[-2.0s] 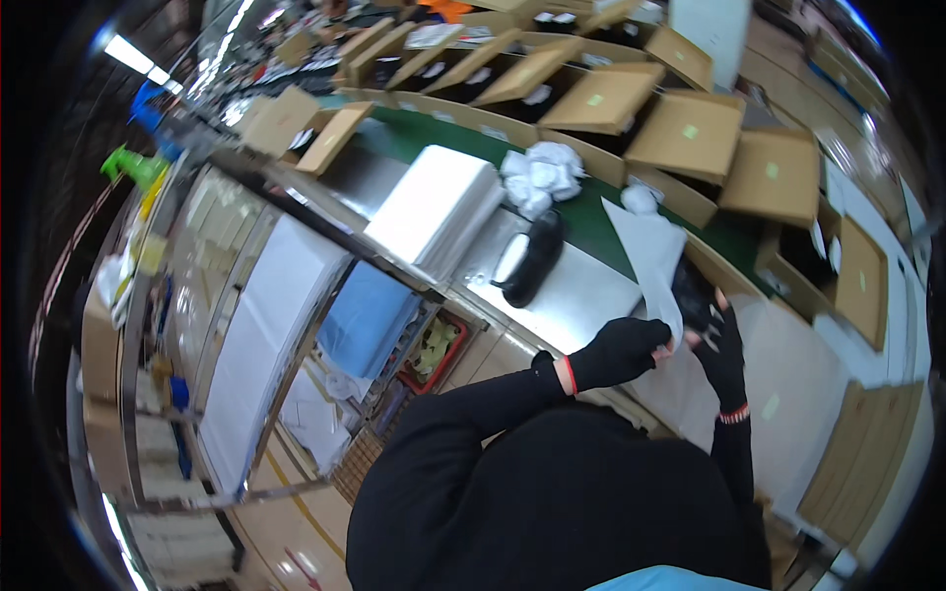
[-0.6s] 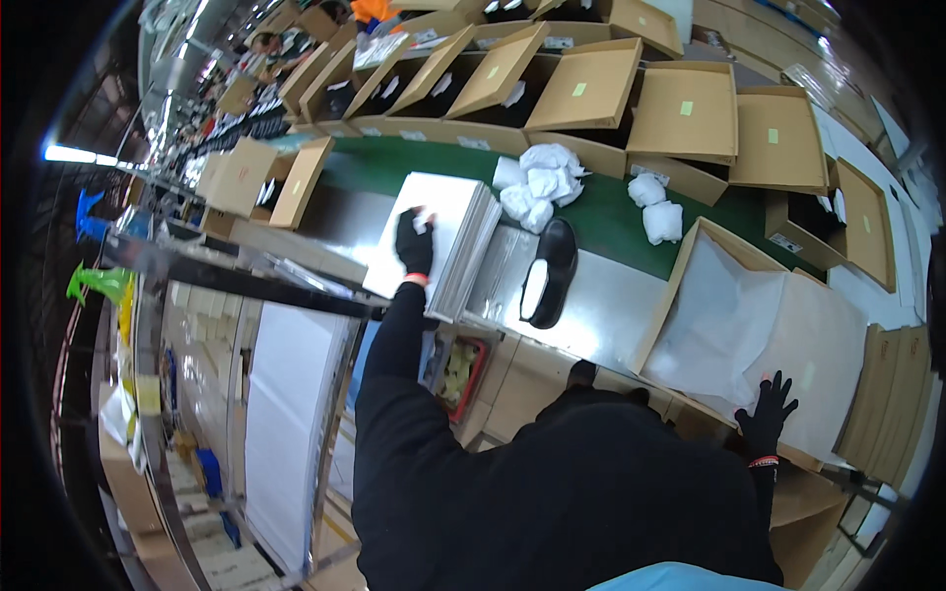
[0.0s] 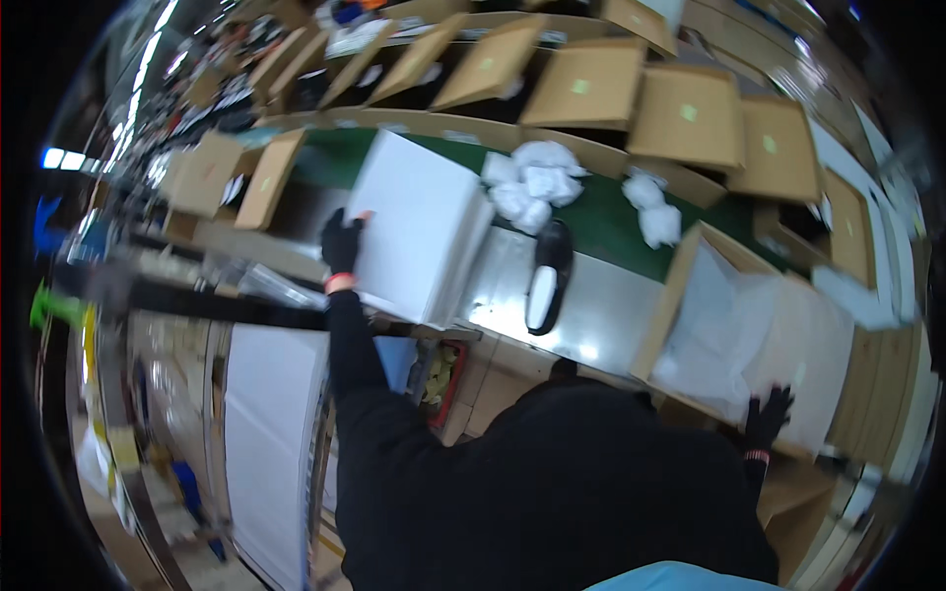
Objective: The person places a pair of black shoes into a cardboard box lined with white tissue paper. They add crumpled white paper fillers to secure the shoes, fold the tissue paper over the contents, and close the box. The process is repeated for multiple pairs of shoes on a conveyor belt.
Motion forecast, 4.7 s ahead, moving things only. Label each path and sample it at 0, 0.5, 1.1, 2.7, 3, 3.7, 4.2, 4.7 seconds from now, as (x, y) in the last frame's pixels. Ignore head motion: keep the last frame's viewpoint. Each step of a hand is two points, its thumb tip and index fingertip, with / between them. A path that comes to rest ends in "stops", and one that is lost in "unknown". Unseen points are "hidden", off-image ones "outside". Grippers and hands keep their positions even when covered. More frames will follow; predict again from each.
cardboard shoe box: (742, 334) (742, 334) (742, 334) (742, 334) (742, 334) (742, 334) (742, 334) (740, 361)
white tissue paper sheet: (751, 340) (751, 340) (751, 340) (751, 340) (751, 340) (751, 340) (786, 369) (750, 308)
black ankle boot: (548, 278) (548, 278) (548, 278) (548, 278) (548, 278) (548, 278) (712, 351) hidden
white card sheet: (411, 226) (724, 323) (736, 310) stops
crumpled white paper filler: (659, 225) (659, 225) (659, 225) (659, 225) (650, 240) (764, 291) (770, 294) hidden
left hand: (368, 215)/(350, 210) (690, 312)/(686, 269) (683, 306)/(689, 259) (659, 228)/(678, 223) (639, 237)/(653, 222) (750, 297)/(762, 279) (724, 396)/(739, 372) (660, 388)/(667, 365)
right hand: (754, 399)/(779, 386) (761, 410)/(782, 401) (761, 401)/(790, 387) (768, 432)/(791, 418) (778, 431)/(799, 422) (792, 427)/(808, 433) (804, 441)/(807, 440) (737, 345)/(725, 329)

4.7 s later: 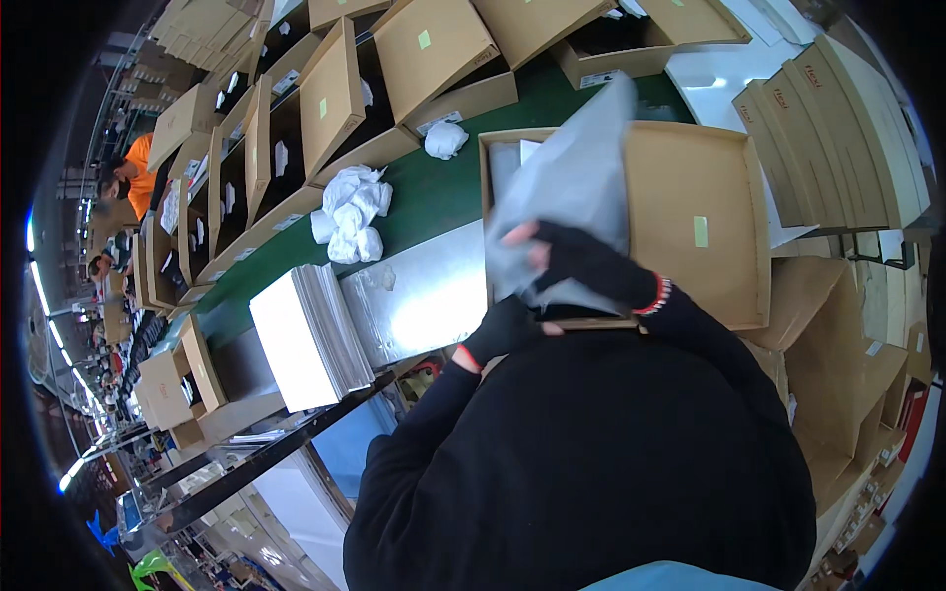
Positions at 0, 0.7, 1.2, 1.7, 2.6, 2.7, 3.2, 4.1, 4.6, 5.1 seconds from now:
cardboard shoe box: (628, 226) (616, 224) (616, 221) (610, 230) (892, 122) (871, 98) (867, 92) hidden hidden hidden
white tissue paper sheet: (569, 185) (556, 239) (557, 237) (550, 229) hidden hidden hidden hidden hidden hidden
crumpled white paper filler: (445, 139) (445, 139) (445, 139) (445, 139) (445, 139) (445, 139) (445, 139) (448, 150) (335, 209) (344, 209)
cardboard shoe box: (503, 62) (503, 62) (503, 62) (503, 62) (503, 62) (503, 62) (503, 62) (516, 33) (512, 46) (590, 138)
left hand: (548, 320)/(547, 290) (487, 314)/(487, 270) (532, 316)/(506, 306) (489, 293)/(478, 276) (880, 146)/(878, 112) (884, 201)/(883, 154) (636, 246)/(617, 218) (474, 161)/(468, 154) (351, 229)/(348, 217) (533, 173)/(507, 130)
right hand: (561, 248)/(538, 240) (513, 222)/(500, 192) (498, 224)/(489, 184) (739, 241)/(747, 229) unknown

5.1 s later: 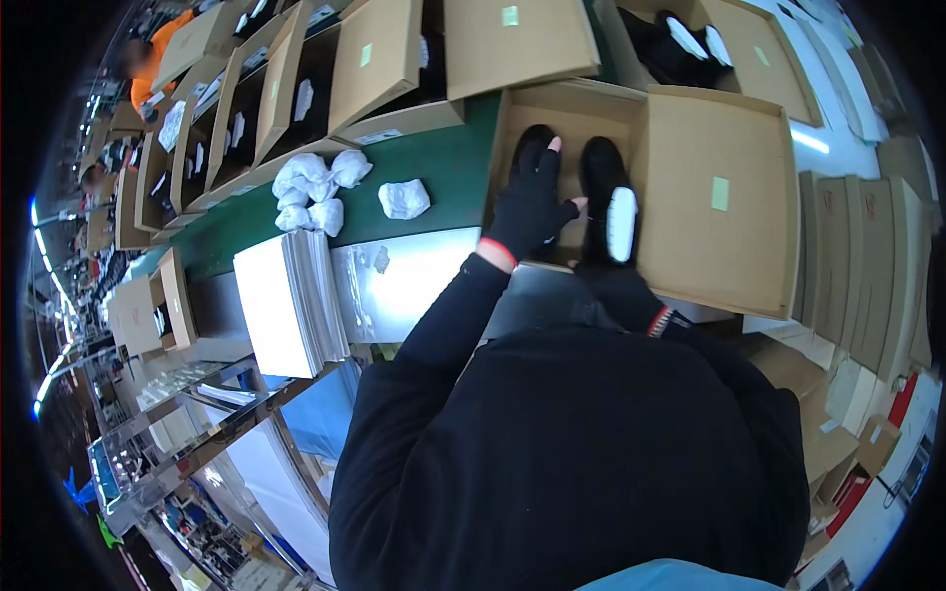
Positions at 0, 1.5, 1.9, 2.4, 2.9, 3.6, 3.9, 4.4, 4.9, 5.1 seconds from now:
cardboard shoe box: (643, 192) (648, 205) (656, 228) (646, 245) stops
black ankle boot: (534, 177) (351, 287) (352, 299) stops
black ankle boot: (608, 204) (394, 282) (399, 291) stops
white tissue paper sheet: hidden (298, 522) (298, 522) (296, 538) (283, 503) (291, 544) (301, 523) (351, 525) (615, 297) (638, 246)
left hand: (568, 199)/(554, 146) (384, 311)/(353, 293) (465, 363)/(458, 359) (274, 438)/(282, 435) (262, 477)/(262, 471) (303, 483)/(309, 469) (300, 491)/(293, 498) (322, 453)/(295, 447) (438, 218)/(404, 182) (454, 209)/(427, 186)
right hand: (585, 285)/(576, 266) (609, 247)/(599, 219) (597, 304)/(585, 283) (595, 315)/(586, 282) (444, 379)/(443, 365) (321, 428)/(302, 401) (318, 409)/(311, 395) (634, 320)/(619, 244) (863, 292)/(872, 243) (858, 282)/(866, 236)

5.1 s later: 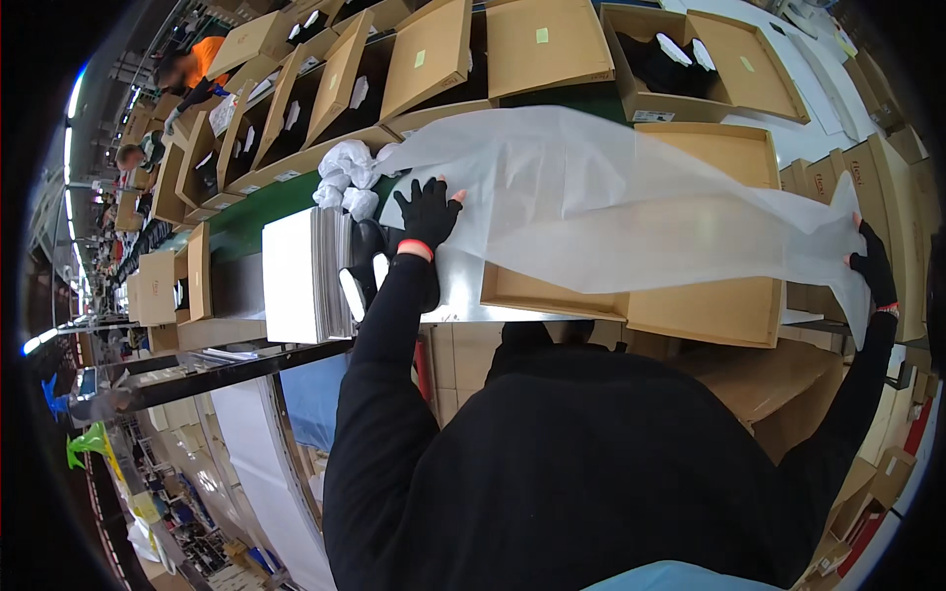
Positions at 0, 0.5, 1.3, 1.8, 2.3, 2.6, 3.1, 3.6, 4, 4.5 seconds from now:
black ankle boot: (362, 269) (362, 269) (362, 269) (362, 269) (362, 269) (362, 269) (362, 269) (362, 268) (308, 295) (617, 223)
white tissue paper sheet: (613, 207) (628, 210) (591, 225) (582, 230) (604, 233) (606, 234) (615, 245) (609, 246) (643, 251) (643, 251)
left hand: (461, 197)/(440, 177) (498, 291)/(488, 255) (496, 298)/(493, 275) (503, 274)/(491, 244) (512, 285)/(509, 247) (511, 289)/(508, 253) (498, 285)/(488, 259) (368, 309)/(352, 310) (235, 281)/(256, 263) (526, 266)/(515, 238)
right hand: (855, 262)/(857, 214) (772, 146)/(779, 106) (518, 133)/(517, 116) (595, 247)/(570, 171) (619, 224)/(616, 189) (653, 212)/(654, 191) (610, 259)/(606, 198) (595, 264)/(601, 202) (536, 251)/(529, 192) (634, 209)/(611, 215)

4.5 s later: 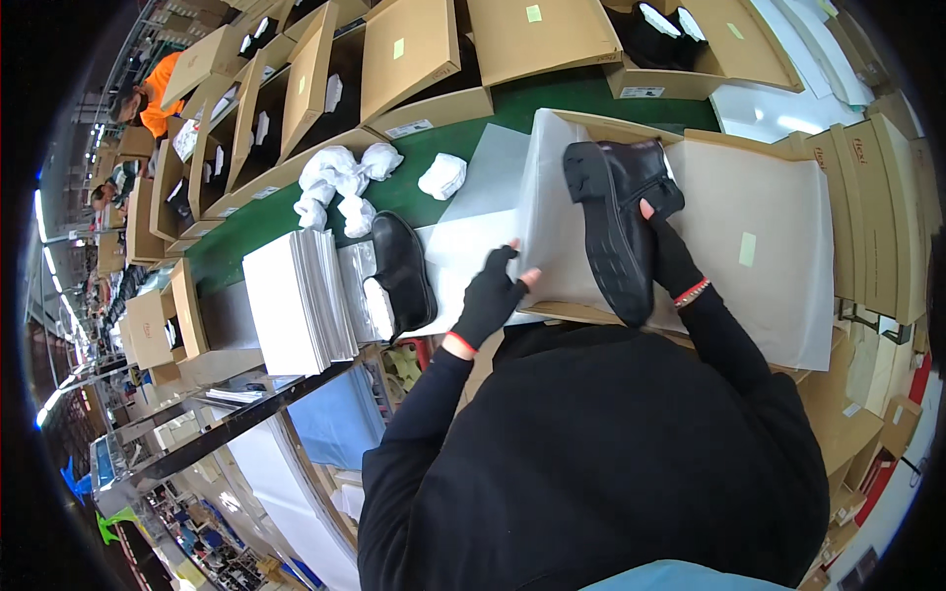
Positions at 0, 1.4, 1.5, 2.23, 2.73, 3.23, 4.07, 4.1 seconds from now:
crumpled white paper filler: (442, 176) (442, 176) (442, 176) (535, 226) (593, 311) (557, 321) stops
black ankle boot: (621, 219) (588, 189) (583, 190) (585, 192) (585, 192) (567, 194) (555, 232) (555, 232)
white tissue paper sheet: (650, 244) (650, 244) (650, 244) (650, 244) (650, 244) (650, 244) (628, 254) (627, 254)
left hand: (527, 273)/(511, 243) (542, 286)/(536, 245) (541, 283)/(531, 244) (507, 246)/(499, 227) (556, 298)/(574, 274) (545, 281)/(555, 267) (462, 243)/(440, 228) (460, 252)/(437, 238)
right hand: (638, 204)/(612, 208) (590, 202)/(584, 198) (588, 205)/(583, 199) (574, 312)/(596, 226) (594, 311)/(584, 231) (577, 235)/(550, 185) (570, 227)/(546, 171) (575, 234)/(552, 181)

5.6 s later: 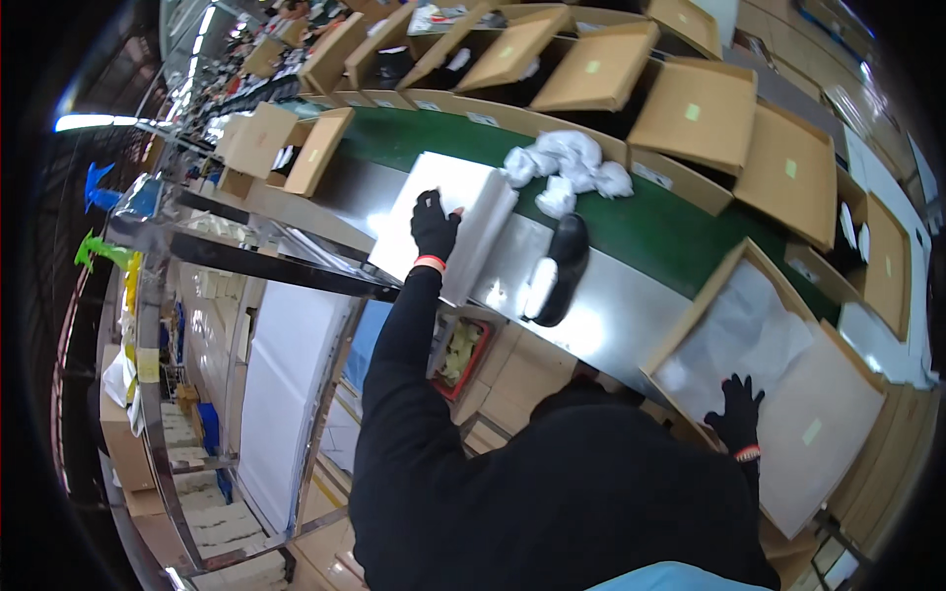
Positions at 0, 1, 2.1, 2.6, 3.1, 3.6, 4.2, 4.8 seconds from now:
crumpled white paper filler: (556, 198) (556, 198) (556, 198) (556, 198) (556, 198) (621, 216) (746, 391) (797, 340)
black ankle boot: (556, 272) (556, 272) (584, 279) (743, 394) (743, 393) (743, 393) (751, 389) (724, 392)
white tissue paper sheet: (769, 381) (769, 381) (800, 412) (816, 416) (804, 422) (804, 422) (804, 422) (785, 424)
white card sheet: (432, 219) (718, 324) (758, 339) stops
left hand: (463, 213)/(441, 194) (677, 302)/(686, 260) (584, 286)/(578, 235) (735, 399)/(748, 355) (659, 256)/(661, 225) (613, 218)/(608, 207) (715, 404)/(756, 359) (779, 340)/(787, 324)
right hand: (705, 423)/(725, 383) (728, 430)/(763, 407) (793, 469)/(814, 470) (813, 470)/(812, 478) (821, 497)/(836, 496) (757, 391)/(793, 360) (714, 405)/(752, 377) (765, 491)/(791, 499)

